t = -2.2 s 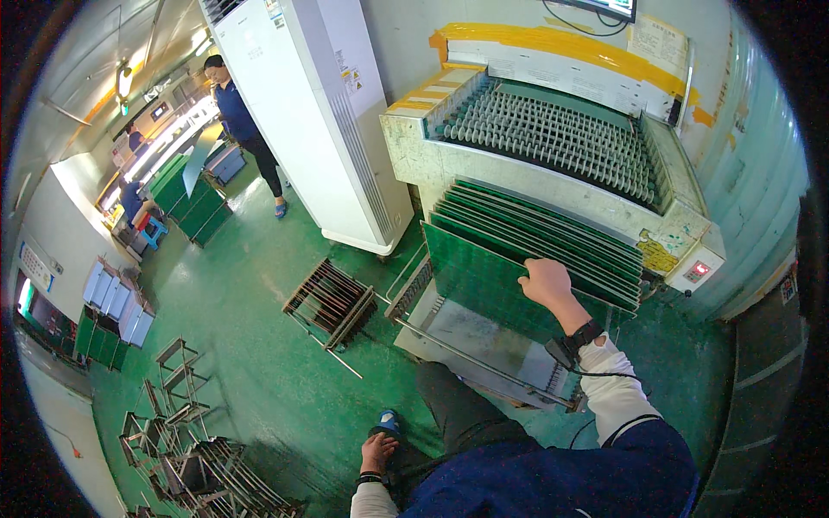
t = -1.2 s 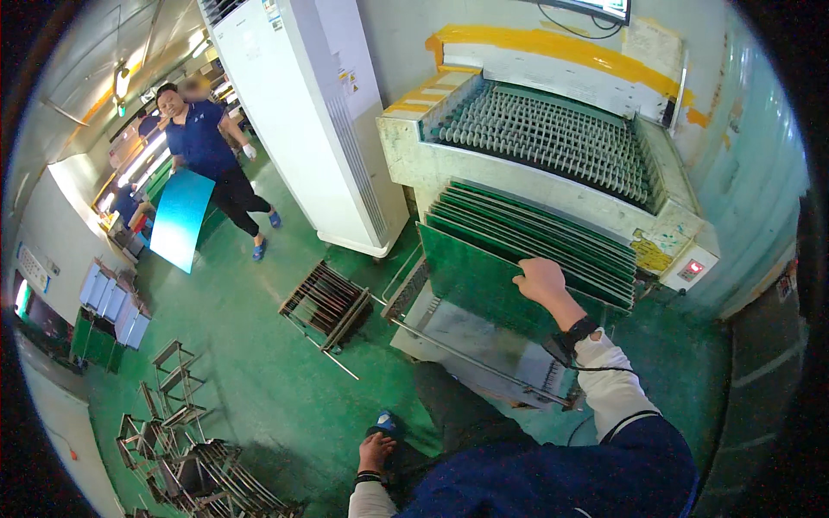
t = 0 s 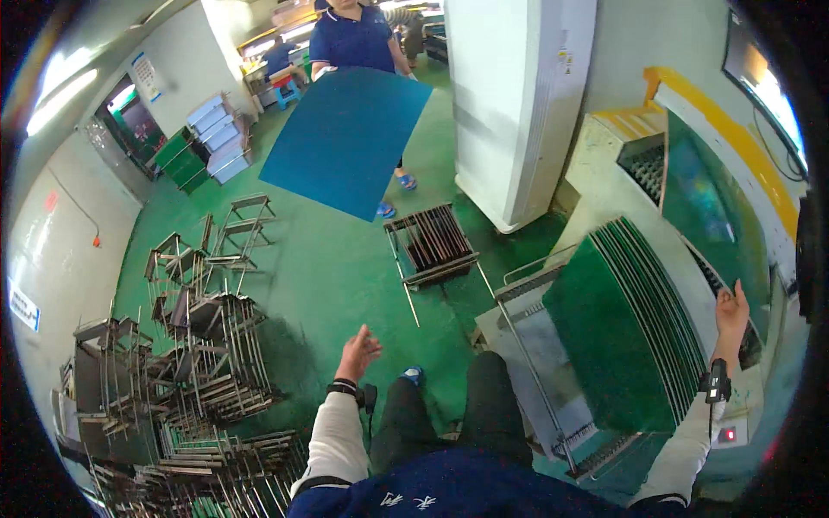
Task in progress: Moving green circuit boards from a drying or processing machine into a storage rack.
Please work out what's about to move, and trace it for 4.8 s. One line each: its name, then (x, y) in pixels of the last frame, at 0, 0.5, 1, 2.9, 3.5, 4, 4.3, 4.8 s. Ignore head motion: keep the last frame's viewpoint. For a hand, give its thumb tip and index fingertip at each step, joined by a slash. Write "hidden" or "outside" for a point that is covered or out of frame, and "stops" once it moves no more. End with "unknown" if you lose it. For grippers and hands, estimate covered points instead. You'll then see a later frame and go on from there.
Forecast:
green circuit board: (715, 227) (708, 231) (719, 218) (779, 261) stops
shiny blue board: (347, 137) (342, 167) (340, 183) (585, 241) (639, 301) (630, 283) (620, 275) (596, 259)
left hand: (364, 327)/(372, 332) (309, 244)/(326, 238) (315, 287)/(308, 267) (428, 300)/(444, 297) (503, 321)/(507, 296) (485, 335)/(491, 313) (475, 342)/(483, 331) (449, 343)/(454, 323)
right hand: (742, 288)/(737, 283) (719, 277)/(719, 273) (725, 245)/(715, 242) (694, 326)/(673, 312) (667, 406)/(669, 385) (658, 405)/(662, 380) (654, 404)/(660, 378) (640, 399)/(651, 370)

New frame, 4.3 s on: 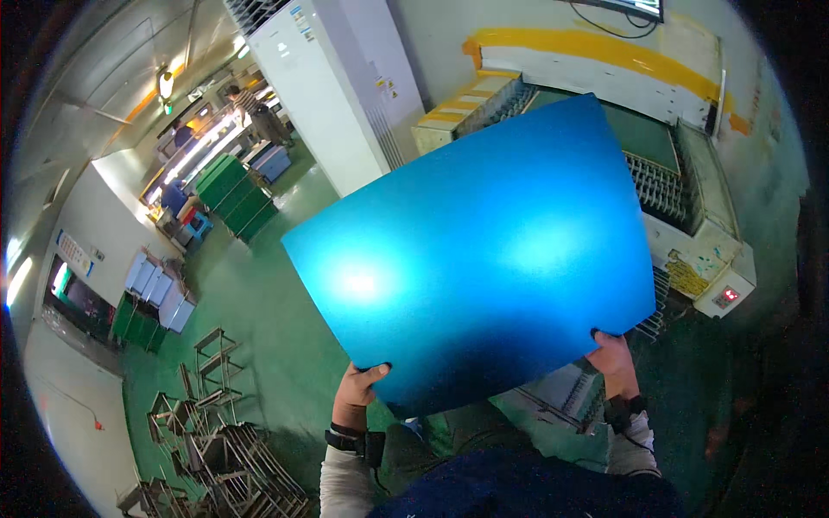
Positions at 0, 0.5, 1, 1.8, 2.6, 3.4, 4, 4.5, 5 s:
shiny blue board: (479, 253) (442, 257) (400, 245) (530, 257) (588, 185) (593, 173) (593, 168) (585, 156) (585, 156)
left hand: (388, 373)/(388, 362) (367, 384)/(362, 367) (329, 397)/(322, 373) (351, 371)/(378, 367) (379, 438)/(388, 437) stops
right hand: (599, 333)/(594, 307) (581, 338)/(579, 306) (545, 331)/(540, 294) (614, 315)/(615, 300) (624, 236)/(622, 235) (628, 222)/(626, 223) (625, 212)/(623, 214) (612, 213)/(603, 219) (550, 298)/(553, 278)

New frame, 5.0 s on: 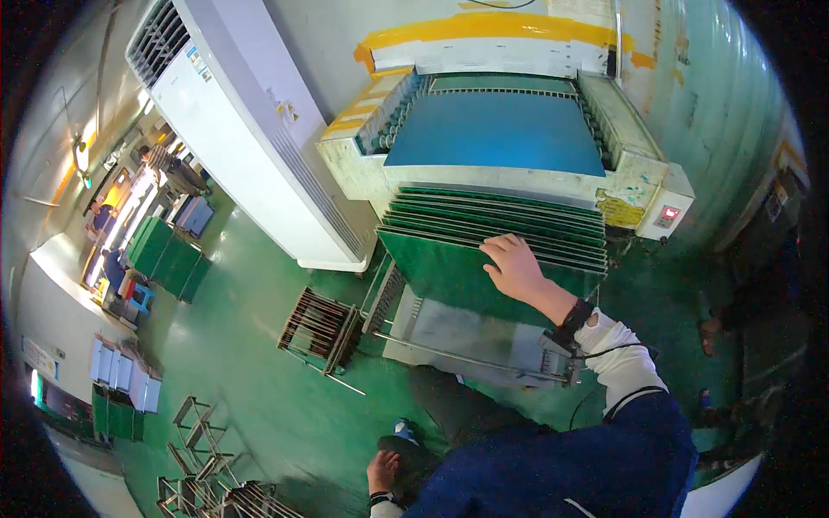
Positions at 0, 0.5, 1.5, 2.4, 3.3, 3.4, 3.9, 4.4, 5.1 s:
left hand: (381, 455)/(387, 453) (382, 453)/(388, 452) (395, 443)/(403, 445) stops
right hand: (488, 269)/(486, 249) (484, 282)/(481, 262) (492, 257)/(496, 242) (491, 251)/(494, 237) (491, 257)/(495, 239) stops

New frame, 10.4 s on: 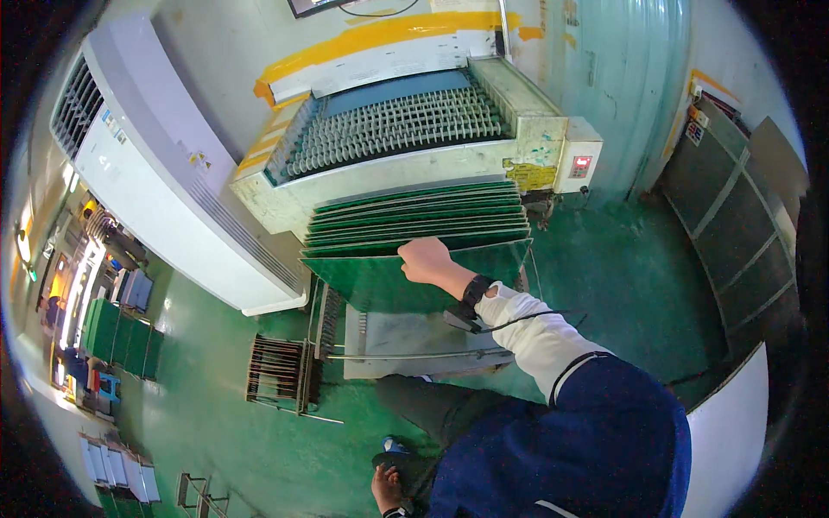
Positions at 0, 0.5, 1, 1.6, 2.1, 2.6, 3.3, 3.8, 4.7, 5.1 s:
green circuit board: (404, 281) (404, 276) (400, 279) (352, 212) (352, 112) (392, 105) (391, 96) stops
right hand: (410, 264)/(412, 262) (408, 266)/(413, 258) (408, 265)/(410, 256) (419, 172)/(424, 156) (418, 138)/(418, 136) (410, 144)/(403, 155) (402, 153)/(403, 144) (393, 164)/(395, 153) (407, 260)/(396, 235) (409, 270)/(395, 241)

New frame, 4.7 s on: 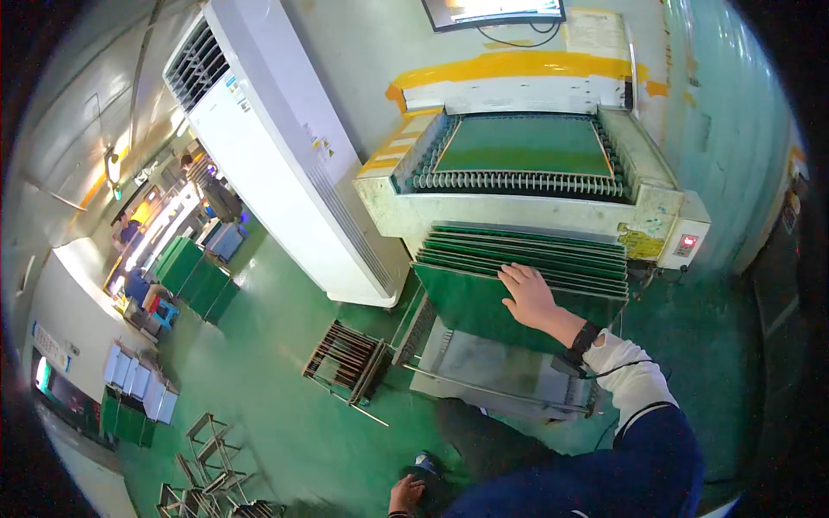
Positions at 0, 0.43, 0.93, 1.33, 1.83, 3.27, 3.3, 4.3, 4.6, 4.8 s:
right hand: (507, 301)/(503, 274) (507, 310)/(502, 280) (505, 305)/(505, 291) (506, 304)/(513, 299) stops

